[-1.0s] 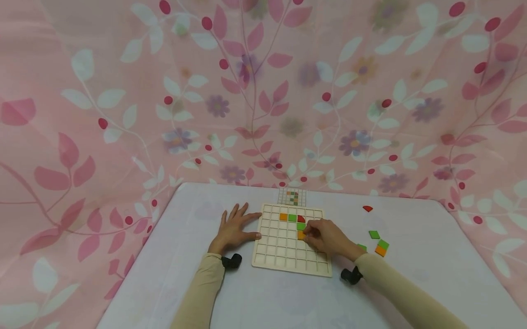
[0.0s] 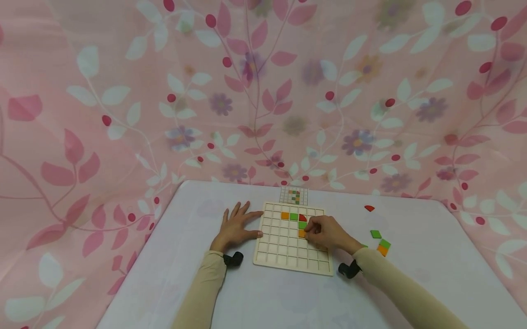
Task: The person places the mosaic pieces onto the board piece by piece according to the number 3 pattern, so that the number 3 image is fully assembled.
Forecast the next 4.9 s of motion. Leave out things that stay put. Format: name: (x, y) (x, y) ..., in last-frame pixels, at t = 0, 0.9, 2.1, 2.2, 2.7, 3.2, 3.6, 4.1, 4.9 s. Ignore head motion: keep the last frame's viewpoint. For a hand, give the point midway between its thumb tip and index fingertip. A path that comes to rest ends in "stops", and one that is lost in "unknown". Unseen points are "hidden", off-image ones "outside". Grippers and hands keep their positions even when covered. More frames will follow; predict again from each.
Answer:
green square tile: (375, 234) (375, 234) (374, 234) (372, 235) (368, 237) (363, 233) (347, 231) (324, 229) (304, 231)
right hand: (306, 237) (314, 227) (373, 239) (371, 239) (369, 240) (366, 237) (349, 234) (325, 232) (304, 234)

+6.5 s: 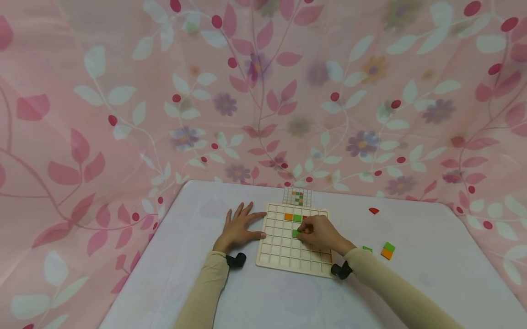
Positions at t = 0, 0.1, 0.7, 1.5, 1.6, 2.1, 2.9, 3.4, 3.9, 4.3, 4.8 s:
right hand: (296, 237) (297, 237) (297, 237) (296, 236) (297, 236) (297, 236) (315, 233) (352, 243) (372, 257) (376, 257) (367, 252)

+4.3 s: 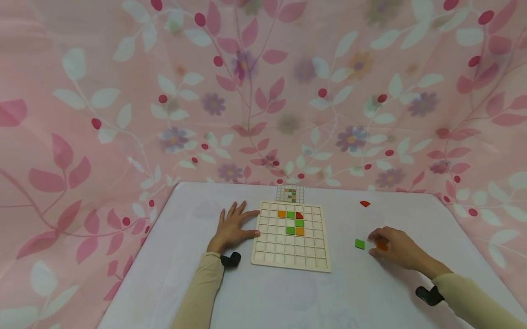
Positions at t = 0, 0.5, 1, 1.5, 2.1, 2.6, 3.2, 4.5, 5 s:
green square tile: (360, 244) (358, 243) (351, 240) (334, 234) (314, 236) (304, 238) (299, 240) stops
right hand: (368, 250) (359, 246) (352, 243) (335, 236) (313, 239) (303, 241) (298, 243) (299, 245) (307, 238)

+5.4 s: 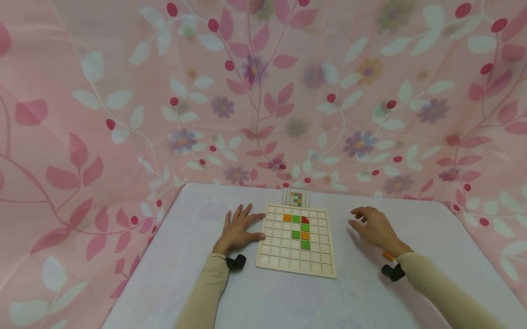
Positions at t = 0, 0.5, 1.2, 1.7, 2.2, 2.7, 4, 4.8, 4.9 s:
red quarter-circle tile: (372, 210) (372, 210) (371, 213) (365, 223) (356, 232) (356, 233) (333, 239) (311, 252) (310, 252)
right hand: (350, 220) (374, 217) (371, 218) (364, 228) (352, 236) (355, 236) (332, 244) (310, 257) (309, 257)

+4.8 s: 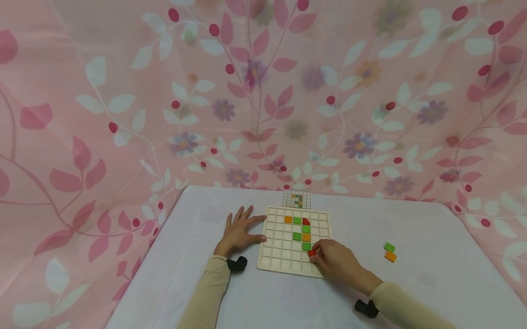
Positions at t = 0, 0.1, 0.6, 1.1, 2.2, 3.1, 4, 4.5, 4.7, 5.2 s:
green square tile: (390, 247) (390, 247) (390, 247) (390, 247) (390, 247) hidden (388, 245) (383, 247) (379, 248) (362, 247)
right hand: (311, 258) (310, 259) (308, 262) (305, 263) (304, 260) (369, 248) (388, 249) (386, 250) (381, 251) (363, 251)

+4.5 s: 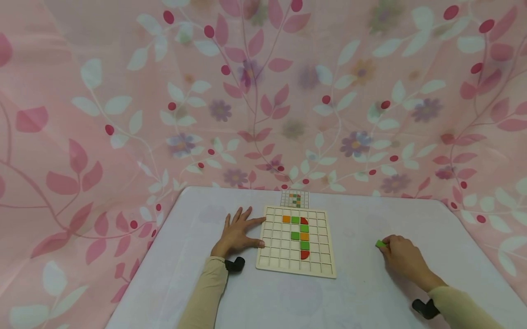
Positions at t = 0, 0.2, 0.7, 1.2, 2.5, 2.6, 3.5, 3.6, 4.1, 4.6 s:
green square tile: (380, 245) (376, 245) (360, 245) (335, 248) (296, 253) stops
right hand: (383, 247) (379, 248) (361, 249) (337, 251) (295, 255) (295, 255) (294, 258) (294, 257) (295, 255) (320, 251)

